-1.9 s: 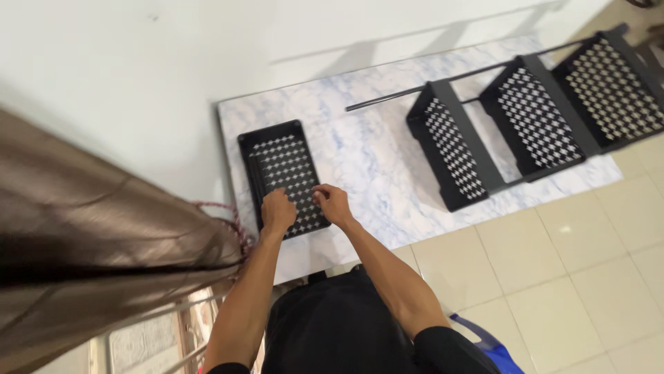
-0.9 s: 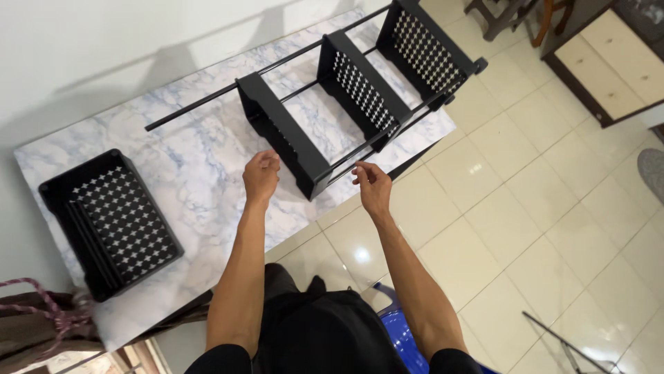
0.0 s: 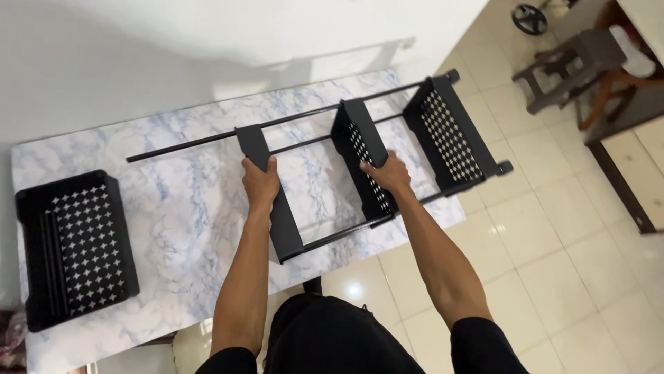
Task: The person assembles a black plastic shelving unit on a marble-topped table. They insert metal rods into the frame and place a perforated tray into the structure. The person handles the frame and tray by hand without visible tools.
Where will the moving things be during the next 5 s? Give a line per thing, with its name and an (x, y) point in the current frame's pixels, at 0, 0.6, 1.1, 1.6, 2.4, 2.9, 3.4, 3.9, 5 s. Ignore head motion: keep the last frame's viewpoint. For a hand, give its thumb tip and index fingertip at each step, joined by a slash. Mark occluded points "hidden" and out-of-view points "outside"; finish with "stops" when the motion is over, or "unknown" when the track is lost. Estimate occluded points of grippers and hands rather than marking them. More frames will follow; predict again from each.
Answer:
black three-tier shelving frame: (368, 161) (365, 151) (383, 147) (383, 157) (388, 175) (386, 182) (366, 200) stops
black metal rod: (182, 146) (169, 134) (153, 137) (151, 206) (176, 240) (192, 235) (259, 224) (246, 236) (260, 230)
left hand: (273, 159)/(250, 159) (256, 155)/(255, 157) (266, 173)/(263, 171) (268, 220)/(263, 220) (276, 251)/(269, 246) (275, 256)/(269, 246) (199, 259)/(201, 255) (150, 287)/(154, 271) (201, 285)/(192, 272)
right hand: (363, 168)/(389, 156) (369, 154)/(386, 152) (381, 161)/(397, 156) (370, 194)/(388, 185) (368, 206)/(389, 199) (360, 220)/(394, 214) (323, 248)/(313, 254) (278, 240)/(272, 221) (283, 225)/(286, 216)

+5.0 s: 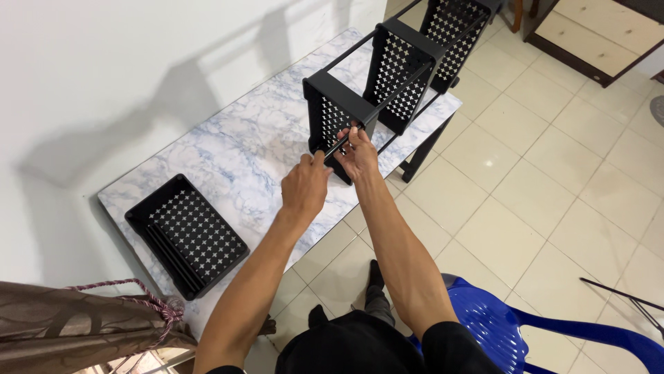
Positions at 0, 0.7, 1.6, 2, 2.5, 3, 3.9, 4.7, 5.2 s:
left hand: (330, 169)/(319, 164) (325, 165)/(314, 164) (321, 167)/(315, 169) (317, 166)/(312, 169) (316, 167)/(312, 166) (317, 169)/(310, 164) (316, 171)/(304, 166) (307, 172)/(302, 169) (304, 169)/(299, 179)
right hand: (353, 127)/(351, 123) (344, 136)/(341, 139) (340, 139)/(338, 144) (340, 144)/(337, 135) (337, 139)/(333, 141) (337, 141)/(335, 138) (336, 142)/(333, 147) (333, 144)/(331, 145) (335, 141)/(331, 139)

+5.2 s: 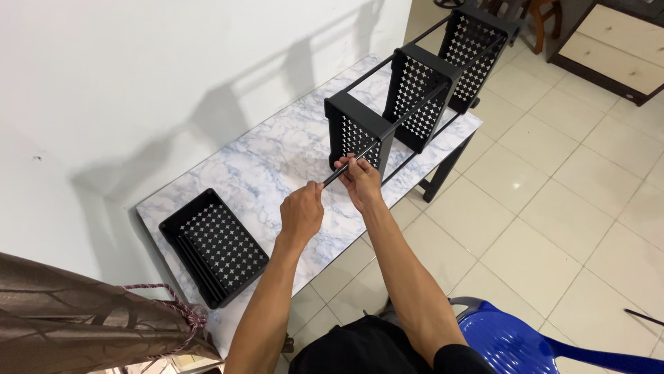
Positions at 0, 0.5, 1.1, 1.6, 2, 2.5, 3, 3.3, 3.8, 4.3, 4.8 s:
left hand: (321, 185)/(317, 194) (326, 187)/(320, 190) (324, 189)/(323, 186) (321, 194)/(328, 181) (325, 193)/(326, 182) stops
right hand: (352, 158)/(348, 156) (358, 158)/(352, 156) (353, 156)/(351, 162) (353, 157)/(356, 162) (345, 177)/(337, 170) (345, 176)/(339, 169) (349, 177)/(337, 169) (343, 177)/(341, 167) (350, 177)/(352, 160) (360, 162)/(354, 154) (359, 158)/(352, 154)

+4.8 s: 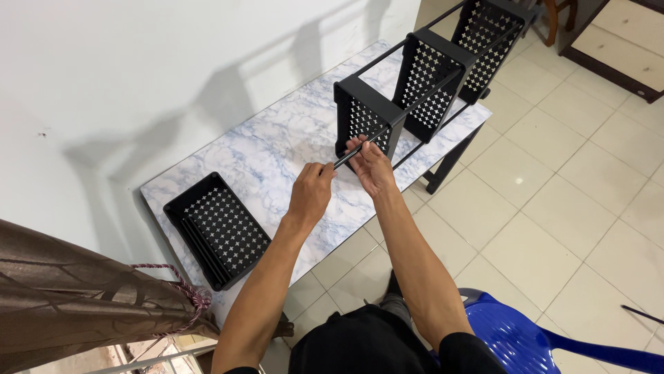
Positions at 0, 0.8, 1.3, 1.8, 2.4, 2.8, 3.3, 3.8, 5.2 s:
left hand: (333, 174)/(332, 168) (335, 176)/(332, 166) (336, 179)/(335, 167) (330, 180)/(322, 167) (318, 186)/(318, 184) (319, 188)/(313, 179) (318, 184)/(314, 186) (317, 182)/(312, 202) (316, 185)/(310, 183)
right hand: (367, 143)/(360, 139) (363, 144)/(357, 138) (363, 143)/(358, 146) (351, 158)/(350, 148) (350, 161)/(346, 151) (350, 157)/(346, 159) (349, 159)/(344, 150) (350, 157)/(348, 156) (355, 151)/(349, 153)

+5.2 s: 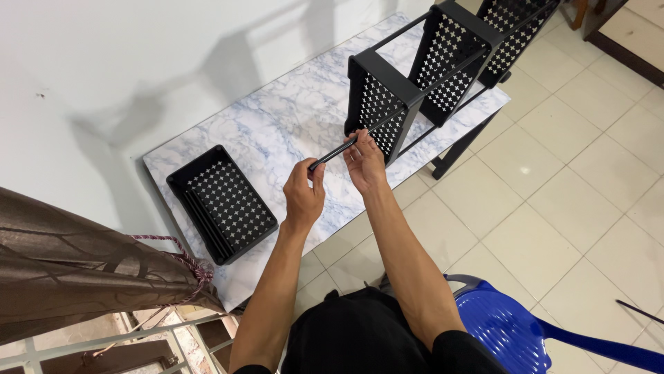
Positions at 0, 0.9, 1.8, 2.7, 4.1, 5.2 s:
left hand: (323, 164)/(317, 161) (326, 163)/(318, 163) (330, 164)/(328, 152) (329, 160)/(328, 153) (334, 167)/(329, 154) (335, 164)/(333, 154)

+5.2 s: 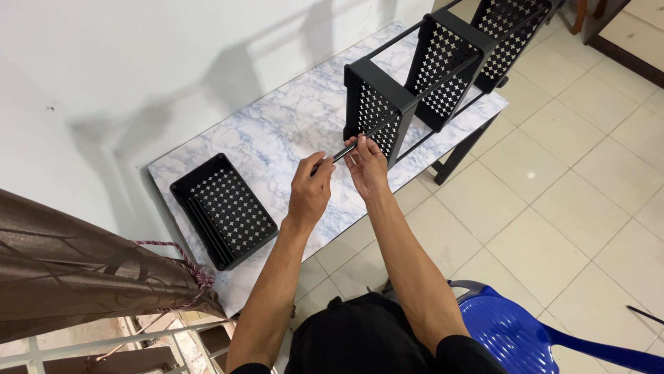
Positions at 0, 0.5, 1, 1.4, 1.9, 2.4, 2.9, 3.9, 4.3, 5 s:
black metal rod: (354, 143) (355, 142) (341, 144) (291, 170) (236, 221) (208, 214) (210, 222) (212, 220) (216, 227) (216, 227)
left hand: (334, 167)/(332, 158) (334, 166)/(328, 155) (315, 184)/(312, 175) (284, 215)/(282, 204) (244, 246)/(242, 239) (214, 228)/(210, 228) (216, 228)/(214, 230) (224, 237)/(216, 236) (229, 238)/(227, 239) (309, 241)/(307, 238)
right hand: (364, 137)/(359, 135) (366, 139)/(361, 135) (341, 147)/(340, 148) (292, 192)/(290, 181) (247, 232)/(238, 226) (235, 229)/(231, 229) (242, 233)/(244, 227) (244, 234)/(224, 232) (250, 212)/(243, 208) (352, 215)/(351, 212)

